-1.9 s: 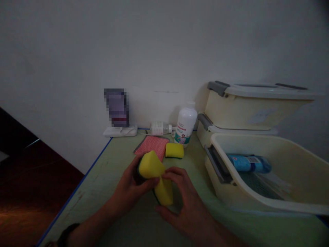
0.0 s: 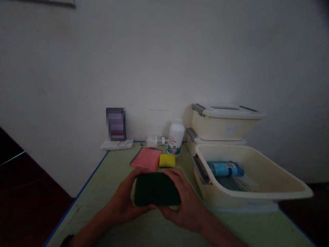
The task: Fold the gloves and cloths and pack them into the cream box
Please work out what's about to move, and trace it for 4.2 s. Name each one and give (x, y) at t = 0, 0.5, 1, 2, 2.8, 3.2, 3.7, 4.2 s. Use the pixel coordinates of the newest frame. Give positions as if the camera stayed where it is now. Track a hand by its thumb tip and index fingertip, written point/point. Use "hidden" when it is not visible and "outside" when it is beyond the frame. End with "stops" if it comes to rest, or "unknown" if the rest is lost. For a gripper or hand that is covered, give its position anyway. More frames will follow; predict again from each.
large yellow and green sponge: (156, 189) (159, 192) (230, 152) (232, 181) (228, 182) stops
open cream box with grey latches: (245, 178) (245, 178) (245, 178) (245, 178) (245, 178) (240, 178) (208, 190) (229, 178)
left hand: (151, 204)/(148, 173) (150, 208)/(149, 168) (218, 168)/(213, 138) (213, 165)/(219, 166) (184, 156)/(182, 156) (209, 163)/(199, 153) (174, 168)/(168, 153) (193, 160)/(184, 149)
right hand: (161, 209)/(162, 172) (165, 219)/(164, 169) (234, 169)/(223, 141) (239, 190)/(222, 176) (221, 163)/(214, 161) (261, 161)/(256, 151) (251, 165)/(238, 160) (260, 154)/(246, 152)

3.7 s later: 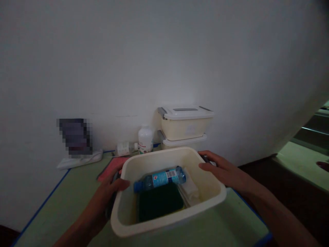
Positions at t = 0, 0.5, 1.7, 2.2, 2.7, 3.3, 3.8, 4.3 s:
pink cloth with grey trim: (112, 168) (112, 168) (122, 174) (116, 180) (115, 182) (118, 182) (121, 185) (107, 184)
open cream box with grey latches: (166, 192) (185, 175) (199, 171) stops
left hand: (132, 178)/(132, 162) (152, 165)/(148, 155) (116, 175)/(117, 176) (107, 176)/(111, 177) (100, 165)/(101, 167) (111, 175)/(110, 165) (112, 183)/(112, 180) (93, 164)/(95, 160)
right hand: (201, 160)/(194, 157) (209, 148)/(203, 147) (129, 185)/(126, 179) (125, 183)/(128, 175) (132, 197)/(123, 199) (122, 207)/(116, 198) (125, 196)/(123, 203) (133, 191)/(126, 187)

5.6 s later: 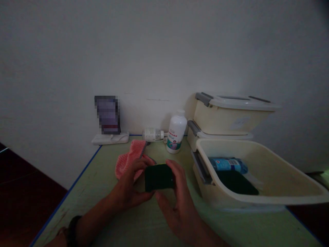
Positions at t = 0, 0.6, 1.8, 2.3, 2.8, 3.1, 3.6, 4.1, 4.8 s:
small yellow and green sponge: (159, 178) (193, 172) (222, 186) (192, 182) (188, 193) (184, 191) (182, 194) (181, 198) (183, 204)
open cream box with grey latches: (253, 176) (253, 176) (176, 206) (152, 196) (154, 204) (154, 203) (154, 201) (155, 202) (157, 201)
left hand: (152, 186)/(151, 170) (175, 184)/(176, 152) (135, 179)/(137, 160) (115, 174)/(122, 165) (112, 177)/(123, 158) (111, 177)/(121, 161) (114, 179)/(122, 157) (112, 180)/(123, 157) (116, 179)/(124, 156)
right hand: (160, 194)/(167, 163) (197, 188)/(191, 158) (232, 200)/(206, 174) (204, 196)/(180, 169) (198, 211)/(180, 183) (195, 209)/(178, 181) (189, 202)/(178, 185) (175, 211)/(166, 188) (170, 208)/(160, 193)

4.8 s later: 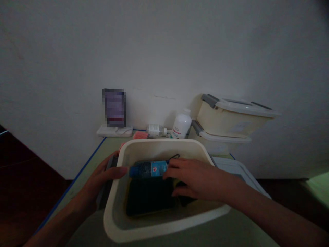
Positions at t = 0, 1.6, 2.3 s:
small yellow and green sponge: (186, 194) (188, 184) (188, 184)
open cream box with grey latches: (163, 189) (158, 180) (163, 178)
left hand: (128, 167)/(132, 148) (154, 142)/(152, 138) (153, 143)/(149, 138)
right hand: (174, 198)/(164, 184) (234, 178)/(221, 168) (228, 177)/(217, 173)

